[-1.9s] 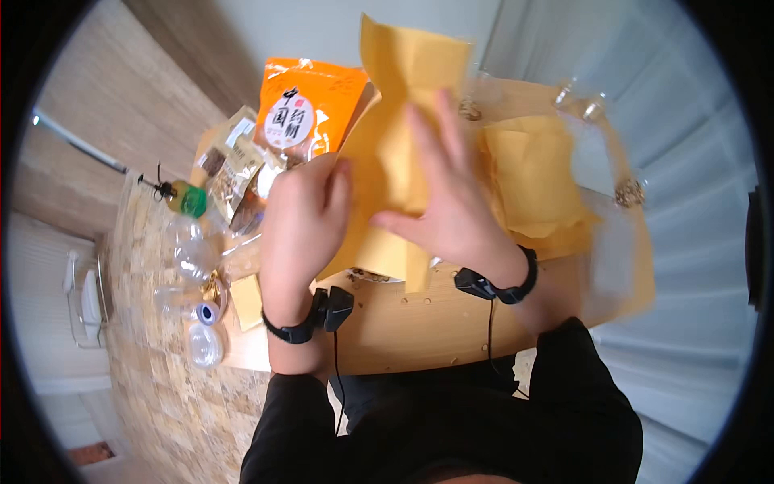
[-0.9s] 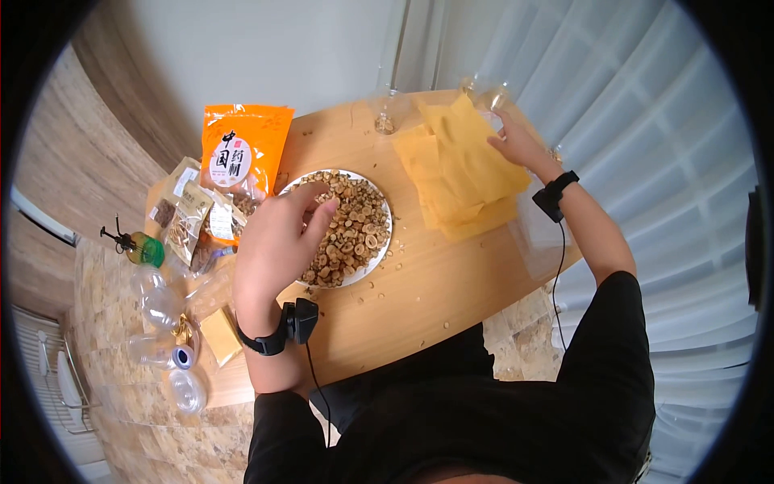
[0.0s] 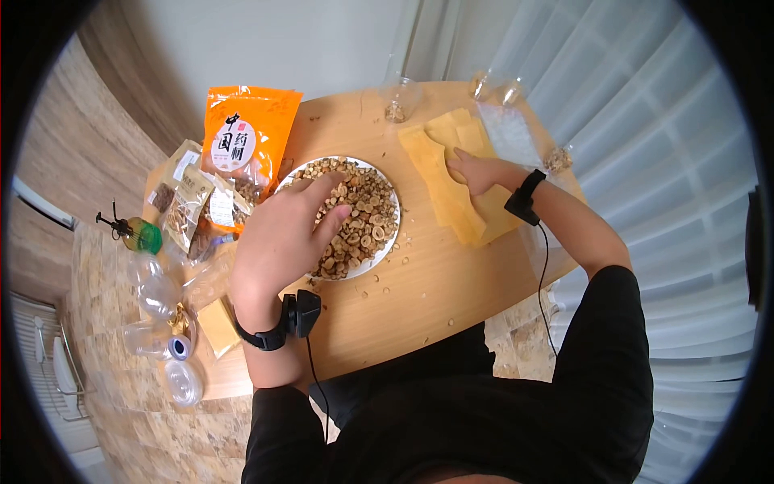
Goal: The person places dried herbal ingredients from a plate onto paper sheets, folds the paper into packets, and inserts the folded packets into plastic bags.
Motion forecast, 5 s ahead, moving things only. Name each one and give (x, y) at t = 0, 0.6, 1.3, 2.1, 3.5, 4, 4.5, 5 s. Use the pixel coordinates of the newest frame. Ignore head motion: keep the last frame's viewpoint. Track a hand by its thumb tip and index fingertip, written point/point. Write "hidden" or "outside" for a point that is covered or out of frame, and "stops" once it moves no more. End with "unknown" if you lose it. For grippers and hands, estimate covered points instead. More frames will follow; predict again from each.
yellow paper herb packet: (219, 327) (219, 327) (219, 327) (219, 327) (287, 226) (398, 153) (389, 177) (365, 183)
clear printed plastic bag: (213, 304) (213, 304) (213, 304) (213, 304) (308, 211) (355, 133) (351, 190) (346, 193)
left hand: (345, 208)/(337, 184) (348, 211)/(341, 183) (350, 215)/(345, 187) (236, 357)/(226, 346) (307, 281)/(286, 240) (291, 168)/(278, 122) (325, 206)/(327, 170) (319, 190)/(314, 177)
right hand: (461, 201)/(446, 165) (446, 204)/(441, 155) (431, 180)/(445, 136) (446, 156)/(446, 129) (363, 315)/(304, 218) (430, 154)/(408, 123) (413, 161)/(391, 139) (408, 162)/(387, 154)

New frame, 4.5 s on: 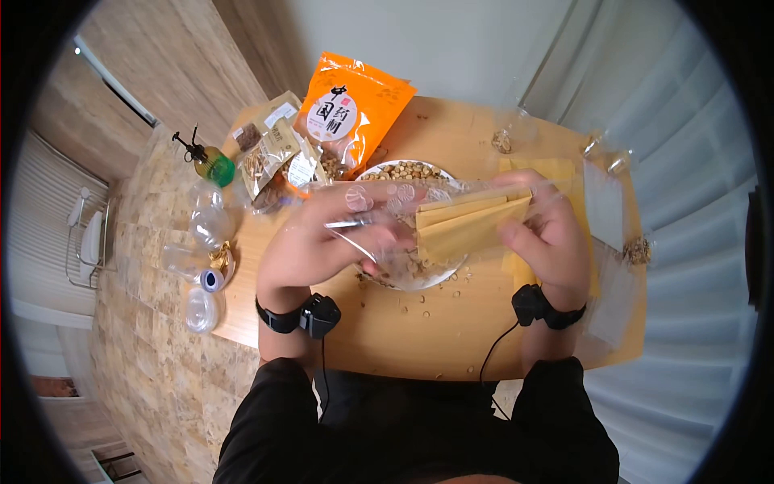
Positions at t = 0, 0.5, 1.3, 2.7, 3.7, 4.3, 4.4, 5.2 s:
yellow paper herb packet: (472, 224) (446, 218) (366, 286) (373, 216) (381, 196) (434, 187) (439, 184) (425, 194)
clear printed plastic bag: (429, 224) (423, 223) (476, 199) (620, 310) (604, 291) stops
left hand: (395, 235)/(412, 196) (397, 212)/(397, 195) (417, 217)/(423, 227) (346, 169)/(366, 161) (346, 167)/(361, 151) (412, 213)/(403, 153) (413, 222)/(401, 152) (364, 184)/(357, 180)
right hand: (502, 220)/(488, 187) (496, 218)/(479, 199) (565, 186)/(530, 167) (646, 319)/(647, 310) (384, 247)/(400, 168) (467, 178)/(446, 135) (476, 167)/(453, 130) (506, 135)/(476, 130)

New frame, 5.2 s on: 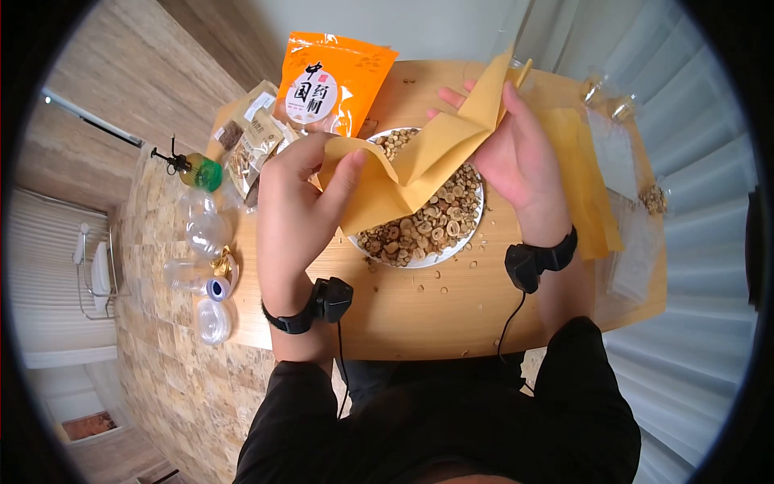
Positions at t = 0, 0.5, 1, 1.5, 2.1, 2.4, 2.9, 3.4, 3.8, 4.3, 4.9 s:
yellow paper herb packet: (423, 163) (420, 130) (428, 135) (438, 129) (448, 133) (462, 124) (501, 103) (449, 113) (420, 155) (420, 171) (584, 183)
left hand: (352, 163)/(343, 160) (323, 135)/(307, 108) (357, 147)/(348, 126) (393, 195)/(392, 162) (450, 220)/(462, 188) (433, 204)/(445, 178) (392, 177)/(406, 150) (410, 159)/(374, 110) (376, 152)/(374, 148) (370, 181)/(390, 170) (569, 173)/(574, 175)
right hand: (507, 85)/(471, 85) (498, 95)/(462, 86) (495, 95)/(458, 89) (505, 96)/(461, 85) (512, 97)/(464, 83) (523, 92)/(480, 77) (541, 87)/(508, 66) (512, 92)/(473, 75) (457, 121)/(480, 79) (446, 211)/(447, 160) (607, 176)/(593, 175)

